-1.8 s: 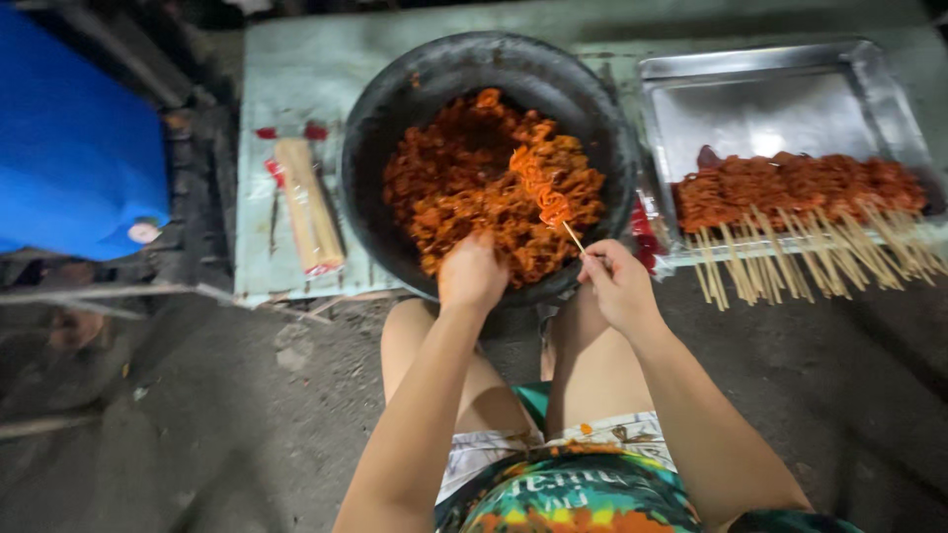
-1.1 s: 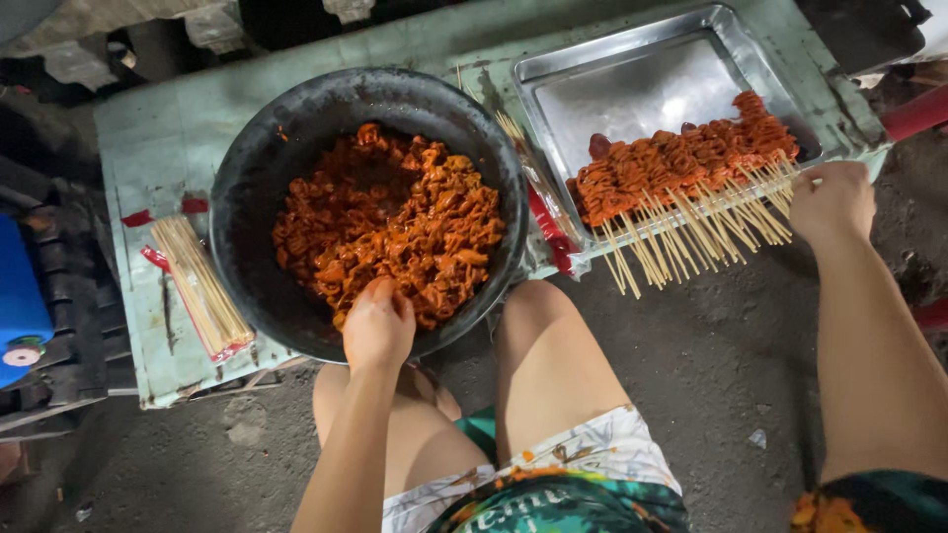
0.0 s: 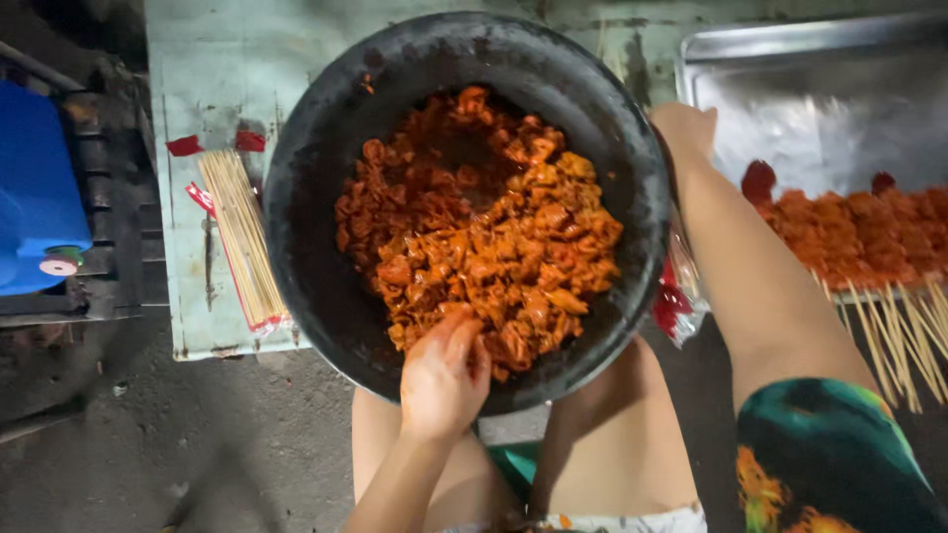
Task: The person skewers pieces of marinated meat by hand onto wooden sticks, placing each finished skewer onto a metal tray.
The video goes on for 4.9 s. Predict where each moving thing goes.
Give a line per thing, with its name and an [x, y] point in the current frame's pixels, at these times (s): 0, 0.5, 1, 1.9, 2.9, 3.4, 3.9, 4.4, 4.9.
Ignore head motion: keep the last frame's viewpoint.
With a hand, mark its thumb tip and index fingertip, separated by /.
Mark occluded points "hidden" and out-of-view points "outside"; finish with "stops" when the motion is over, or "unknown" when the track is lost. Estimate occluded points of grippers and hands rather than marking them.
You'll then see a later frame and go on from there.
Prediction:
wooden skewer with marinated meat: hidden hidden hidden hidden [602, 146] [501, 231] [498, 239] stops
piece of marinated meat: hidden hidden hidden hidden hidden [410, 196] [413, 208] [419, 202] [429, 207]
left hand: [478, 340]/[472, 322] [475, 342]/[468, 326] [476, 345]/[467, 328] [480, 349]/[469, 332] [402, 200]/[401, 185] [401, 202]/[406, 191] [403, 208]/[399, 191] [410, 206]/[410, 197] [409, 205]/[421, 197]
right hand: [640, 118]/[650, 127] [652, 104]/[658, 101] [652, 102]/[651, 102] unknown

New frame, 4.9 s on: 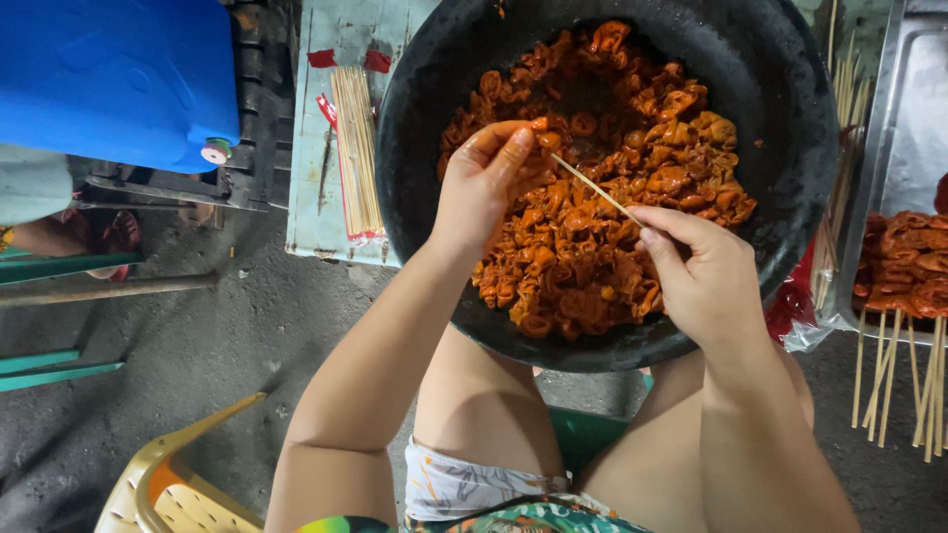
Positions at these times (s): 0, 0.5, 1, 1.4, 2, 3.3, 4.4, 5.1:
wooden skewer with marinated meat: [610, 200] [593, 182] [691, 143] [669, 158] [646, 179] [663, 144] [673, 142] [664, 152]
piece of marinated meat: [542, 141] [593, 184] [696, 150] [677, 164] [658, 187] hidden hidden hidden
piece of marinated meat: hidden hidden hidden [567, 98] [569, 109] [668, 148] [678, 146] [668, 153]
piece of marinated meat: hidden hidden hidden hidden hidden hidden [589, 163] [561, 83]
left hand: [520, 133]/[536, 127] [588, 173]/[606, 169] [580, 130]/[591, 120] [566, 105]/[564, 84] [552, 110]/[552, 98] [534, 104]/[532, 89] [564, 172]/[590, 151] [557, 85]/[563, 66]
right hand: [645, 233]/[638, 206] [635, 224]/[634, 211] [718, 200]/[719, 190] [713, 208]/[710, 196] [693, 220]/[689, 206] [691, 199]/[686, 194] [703, 198]/[696, 191] [703, 201]/[699, 188]

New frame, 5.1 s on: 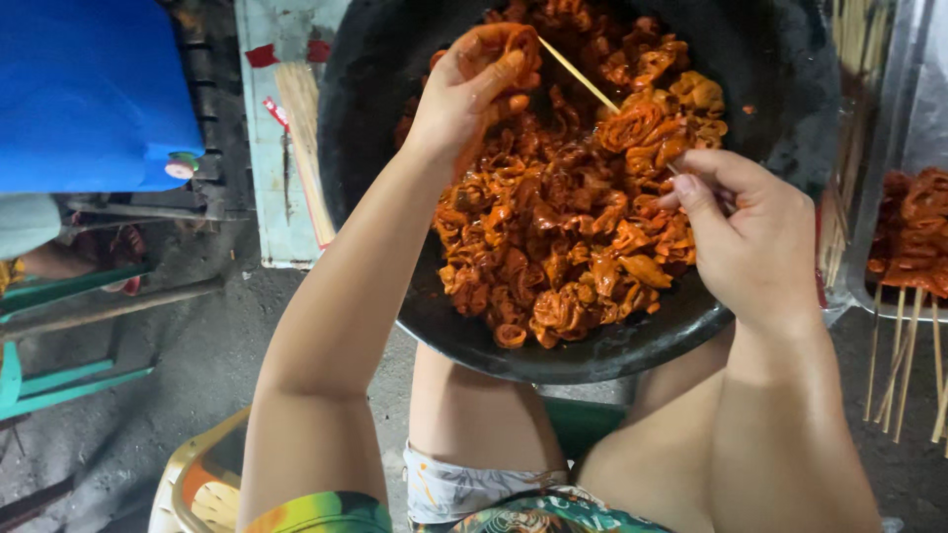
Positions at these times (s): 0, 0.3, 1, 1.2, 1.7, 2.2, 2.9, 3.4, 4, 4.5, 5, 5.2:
wooden skewer with marinated meat: [634, 126] [619, 140] [638, 129] [634, 129] [625, 138] [626, 140] [642, 130] [640, 132] [635, 130] [615, 144] stops
piece of marinated meat: [638, 127] [625, 143] hidden hidden hidden hidden hidden hidden hidden hidden hidden hidden
piece of marinated meat: [518, 53] [507, 61] [634, 128] [631, 127] [622, 136] [623, 139] [639, 127] [637, 130] [632, 127] [613, 144] stops
piece of marinated meat: hidden hidden hidden hidden hidden hidden hidden hidden [506, 72] [507, 84] [511, 81] [532, 91]
left hand: [513, 58]/[519, 33] [491, 62]/[501, 39] [525, 109]/[526, 105] [491, 70]/[488, 50] [491, 79]/[495, 53] [479, 110]/[488, 103] [500, 86]/[504, 71] [465, 72]/[466, 44] [507, 81]/[506, 48] [492, 65]/[500, 50] [504, 70]/[513, 56] [526, 82]/[533, 61]
right hand: [682, 180]/[678, 164] [673, 189]/[670, 172] [684, 183]/[681, 167] [681, 183]/[678, 166] [672, 187]/[669, 170] [675, 190]/[672, 173] [688, 187]/[688, 165] [687, 189]/[688, 169] [684, 186]/[683, 164] [674, 195]/[670, 175] stops

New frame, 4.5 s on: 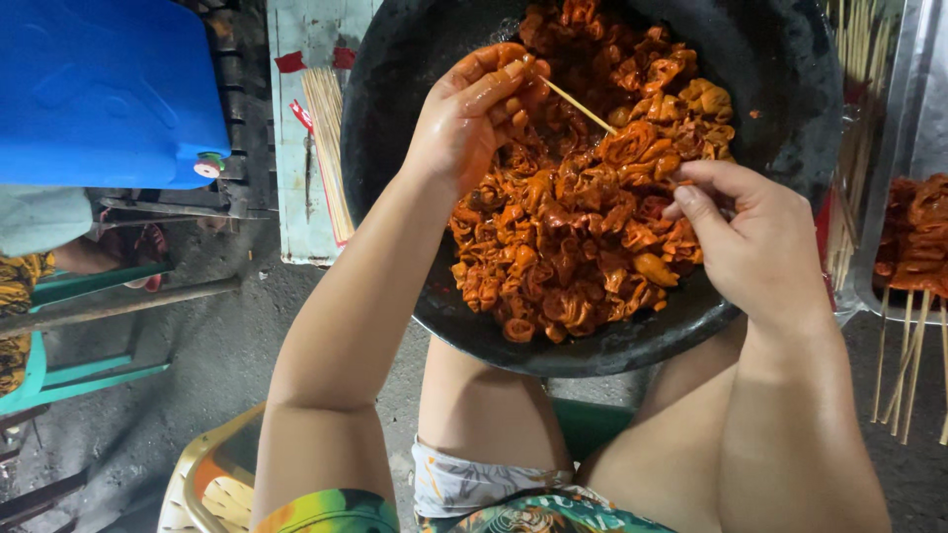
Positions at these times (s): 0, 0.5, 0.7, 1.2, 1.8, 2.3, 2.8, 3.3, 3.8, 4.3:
wooden skewer with marinated meat: [627, 142] [625, 145] [625, 147] [618, 143] [608, 137] [663, 104] [654, 103] [615, 132] [606, 142] [603, 139]
piece of marinated meat: [523, 86] [527, 83] [547, 92] [577, 113] [595, 126] [653, 86] [643, 85] [603, 122] [593, 134] [589, 128]
piece of marinated meat: hidden hidden hidden hidden hidden hidden hidden [510, 87] [515, 80] [529, 81]
left hand: [509, 67]/[517, 54] [521, 71]/[530, 60] [542, 82]/[549, 64] [567, 97]/[586, 85] [628, 142]/[626, 120] [488, 92]/[493, 55] [522, 82]/[525, 68] [499, 82]/[510, 65] [499, 76]/[500, 56] [521, 87]/[518, 70]
right hand: [683, 190]/[680, 172] [679, 193]/[675, 175] [680, 193]/[675, 174] [674, 189]/[670, 171] [664, 193]/[665, 184] [703, 178]/[704, 171] [699, 174]/[700, 167] [677, 189]/[674, 183] [671, 194]/[666, 188] [663, 190]/[660, 184]

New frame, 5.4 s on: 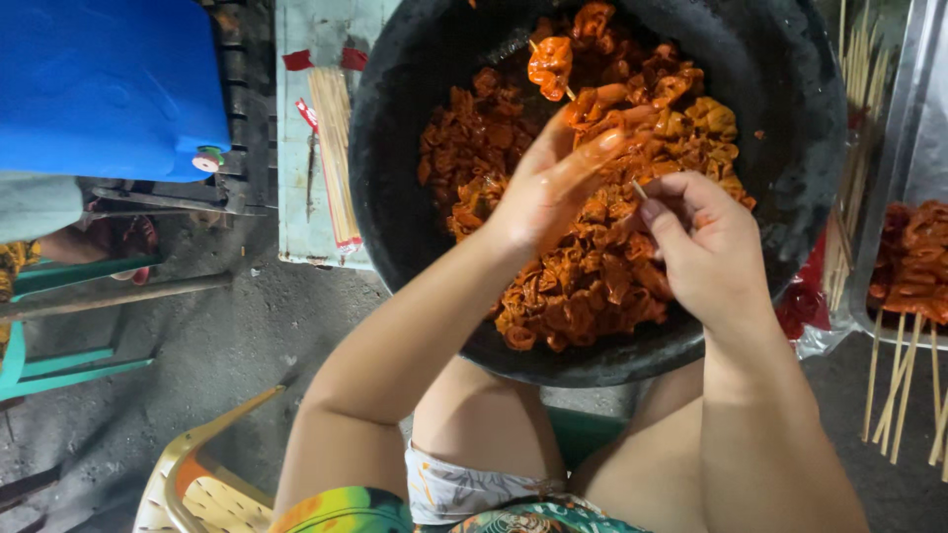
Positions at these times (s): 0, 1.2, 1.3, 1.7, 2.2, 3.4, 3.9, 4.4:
wooden skewer with marinated meat: [595, 127] [604, 123] [603, 119] [627, 105] [609, 145] outside hidden hidden
piece of marinated meat: [592, 113] [598, 108] [598, 104] [612, 69] [587, 100] hidden hidden hidden
piece of marinated meat: [550, 65] [568, 55] [564, 55] [589, 26] [561, 58] hidden hidden hidden
left hand: [607, 136]/[618, 93] [581, 84]/[578, 54] [577, 80]/[576, 53] [529, 166]/[498, 107] [494, 255]/[485, 232] [489, 254]/[486, 237] [494, 265]/[486, 239] [493, 263]/[485, 238]
right hand: [648, 209]/[643, 200] [647, 208]/[648, 199] [648, 209]/[648, 198] [672, 200]/[661, 198] [658, 240]/[656, 231] outside [875, 29]/[878, 28] outside

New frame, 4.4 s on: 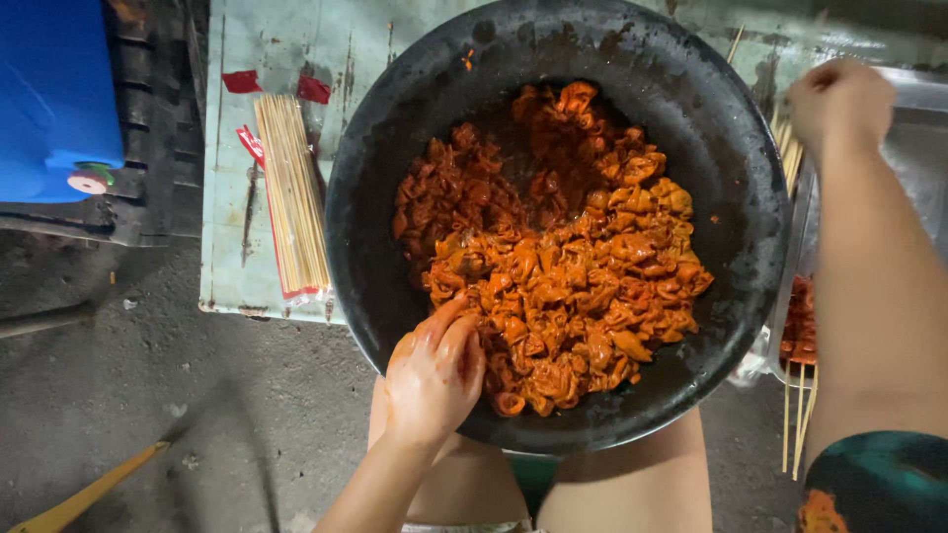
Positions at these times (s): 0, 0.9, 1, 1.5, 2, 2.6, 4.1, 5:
bare wooden skewer: hidden [824, 92] [816, 146] [770, 435] [846, 333] [698, 196] [659, 194] [697, 198]
left hand: [473, 341]/[469, 317] [474, 347]/[469, 329] [475, 347]/[470, 330] [499, 342]/[491, 315] [554, 232]/[548, 228] [514, 230]/[511, 224] [532, 280]/[502, 262] [544, 311]/[531, 285]
right hand: [810, 89]/[808, 87] [813, 72]/[813, 79] [846, 68]/[842, 74] [796, 411]/[786, 404] [833, 346]/[819, 342] [697, 291]/[683, 285] [682, 277]/[674, 255] [704, 270]/[698, 249]

